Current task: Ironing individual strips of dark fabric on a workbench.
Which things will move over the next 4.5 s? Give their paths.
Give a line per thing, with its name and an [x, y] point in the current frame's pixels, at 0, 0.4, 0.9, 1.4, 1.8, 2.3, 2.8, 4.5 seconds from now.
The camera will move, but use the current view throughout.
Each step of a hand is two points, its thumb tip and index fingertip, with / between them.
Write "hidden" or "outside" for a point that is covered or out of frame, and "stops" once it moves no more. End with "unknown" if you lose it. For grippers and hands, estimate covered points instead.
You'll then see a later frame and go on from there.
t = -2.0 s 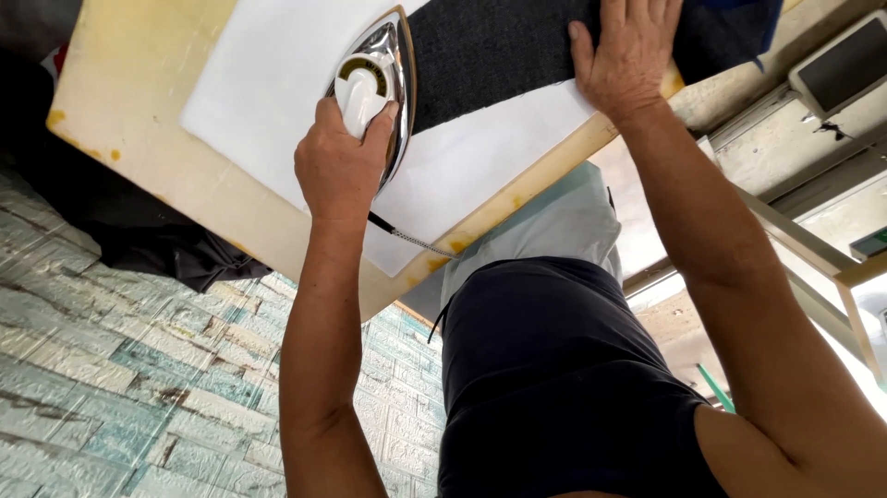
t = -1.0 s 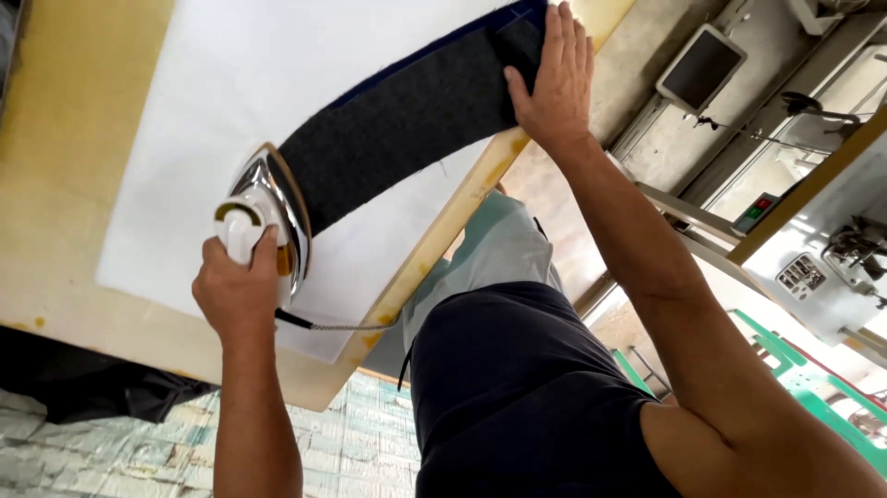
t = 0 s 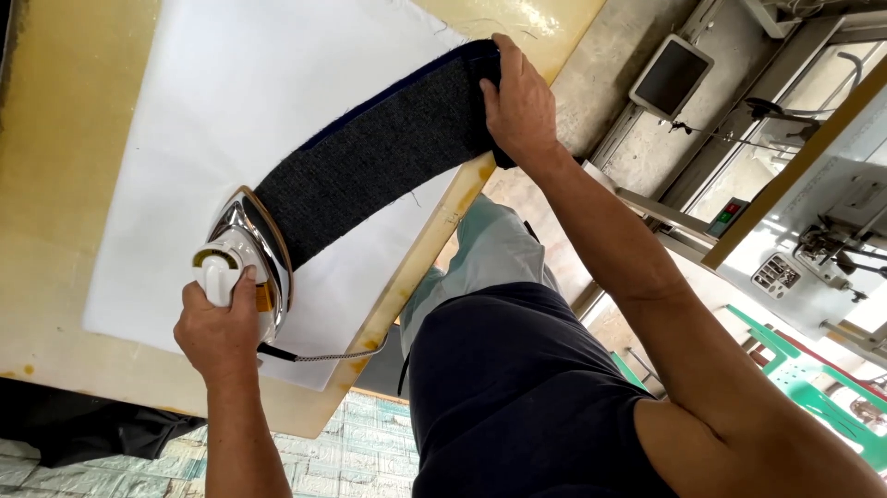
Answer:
white and chrome iron: [245, 266] [247, 265] [245, 264] [239, 253] [239, 254] [239, 255] [244, 252] [268, 221]
dark fabric strip with blue edge: [377, 149] [379, 150] [378, 148] [327, 185] stops
left hand: [252, 271]/[215, 302] [252, 271]/[216, 303] [251, 271]/[216, 294] [253, 267]/[221, 290] [255, 266]/[220, 292] [254, 267]/[218, 292] [260, 264]/[225, 288] [283, 232]/[271, 238]
right hand: [485, 82]/[494, 39] [482, 83]/[491, 68] [478, 82]/[495, 50] [377, 137]/[384, 84] stops

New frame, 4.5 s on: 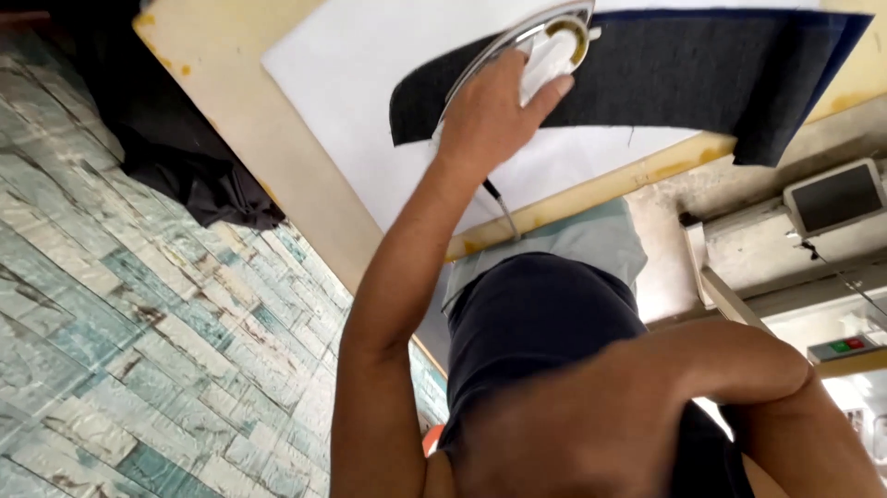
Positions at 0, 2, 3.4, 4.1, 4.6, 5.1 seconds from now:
white and chrome iron: [534, 62] [536, 52] [506, 92] [533, 67] [426, 118] [345, 201]
dark fabric strip with blue edge: [638, 72] [638, 72] [638, 72] [603, 84] [584, 91] hidden
left hand: [550, 80]/[516, 82] [549, 70]/[519, 85] [381, 98]/[379, 82] [544, 100]/[514, 101] [425, 143]/[408, 144] [342, 215]/[335, 220]

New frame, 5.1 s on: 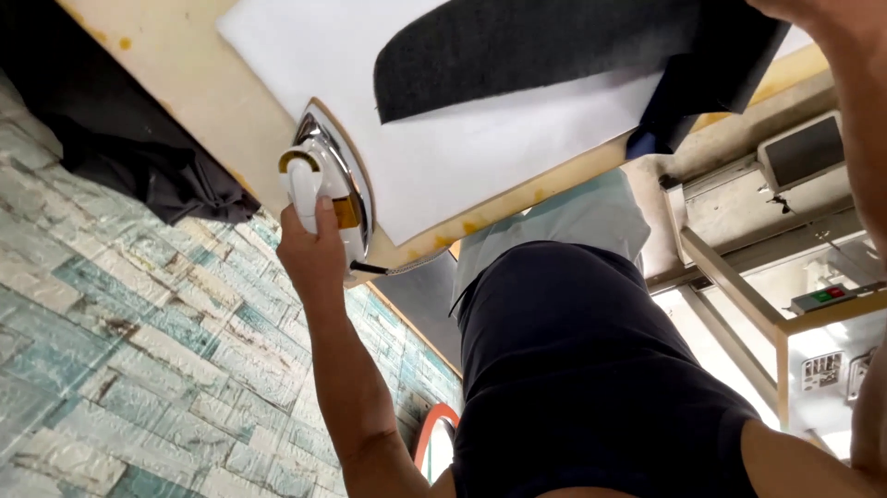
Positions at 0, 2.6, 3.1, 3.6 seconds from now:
white and chrome iron: [326, 187] [342, 236] [301, 259] [313, 265]
dark fabric strip with blue edge: hidden [427, 42] [386, 84] [346, 126]
left hand: [325, 203]/[316, 208] [347, 248]/[336, 252] [306, 267]/[290, 271] [315, 284]/[301, 277]

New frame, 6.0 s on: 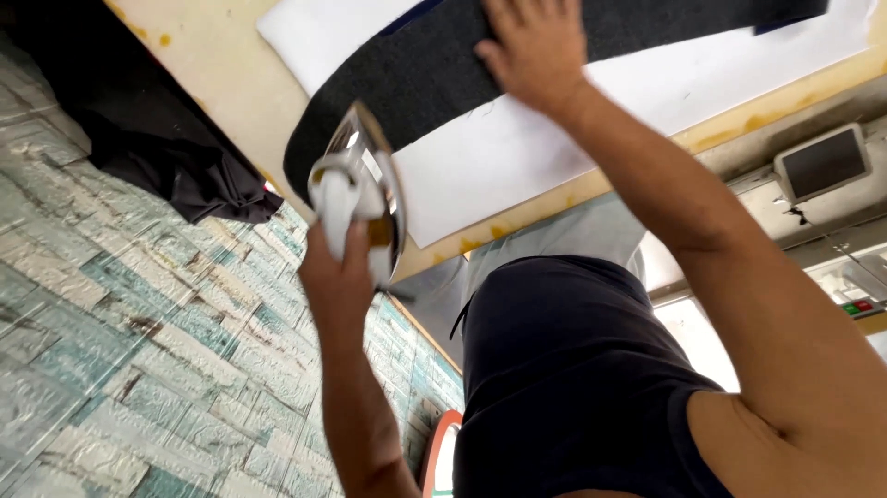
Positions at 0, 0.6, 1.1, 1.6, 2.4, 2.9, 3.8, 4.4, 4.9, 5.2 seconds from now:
white and chrome iron: [355, 191] [404, 81] [416, 91] [414, 95] [412, 100] [424, 96] [441, 88] [441, 91] [445, 90] [449, 88]
left hand: [358, 226]/[340, 212] [401, 96]/[384, 111] [403, 97]/[388, 109] [400, 99]/[381, 110] [393, 100]/[384, 125] [414, 94]/[392, 101] [436, 94]/[419, 111] [432, 91]/[410, 95] [436, 90]/[417, 88] [439, 92]/[420, 86]

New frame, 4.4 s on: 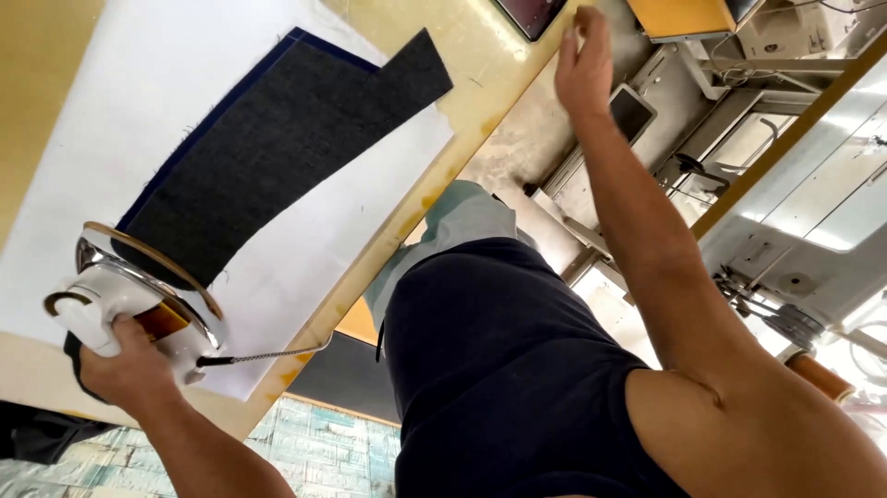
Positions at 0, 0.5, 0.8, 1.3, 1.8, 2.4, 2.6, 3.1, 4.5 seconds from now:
right hand: [575, 26]/[575, 11] outside/[598, 6] outside/[610, 16] [508, 174]/[514, 176] [425, 213]/[441, 227] [284, 132]/[274, 76] [282, 133]/[274, 78] [305, 128]/[296, 75] [357, 116]/[351, 65]

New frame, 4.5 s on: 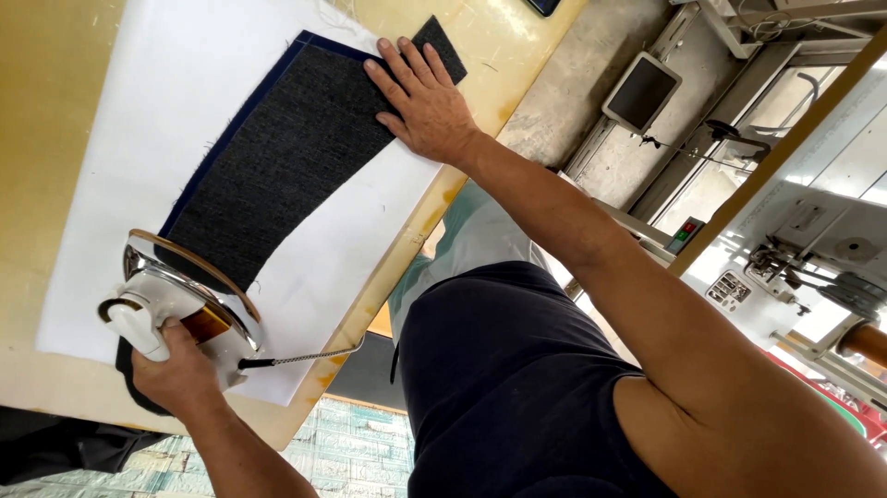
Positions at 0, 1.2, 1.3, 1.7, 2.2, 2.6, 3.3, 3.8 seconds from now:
white and chrome iron: [183, 310] [186, 303] [186, 299] [188, 297] [198, 310] [197, 293] stops
left hand: [168, 322]/[164, 328] [171, 321]/[157, 327] [168, 321]/[156, 339] [170, 316]/[137, 330] [164, 325]/[158, 354] [170, 315]/[148, 308] [180, 323]/[159, 311] [187, 321]/[155, 311]
right hand: [375, 116]/[366, 64] [373, 115]/[366, 60] [376, 114]/[367, 58] [388, 111]/[370, 58] [389, 110]/[370, 62] [389, 106]/[371, 57] [444, 96]/[426, 54] outside

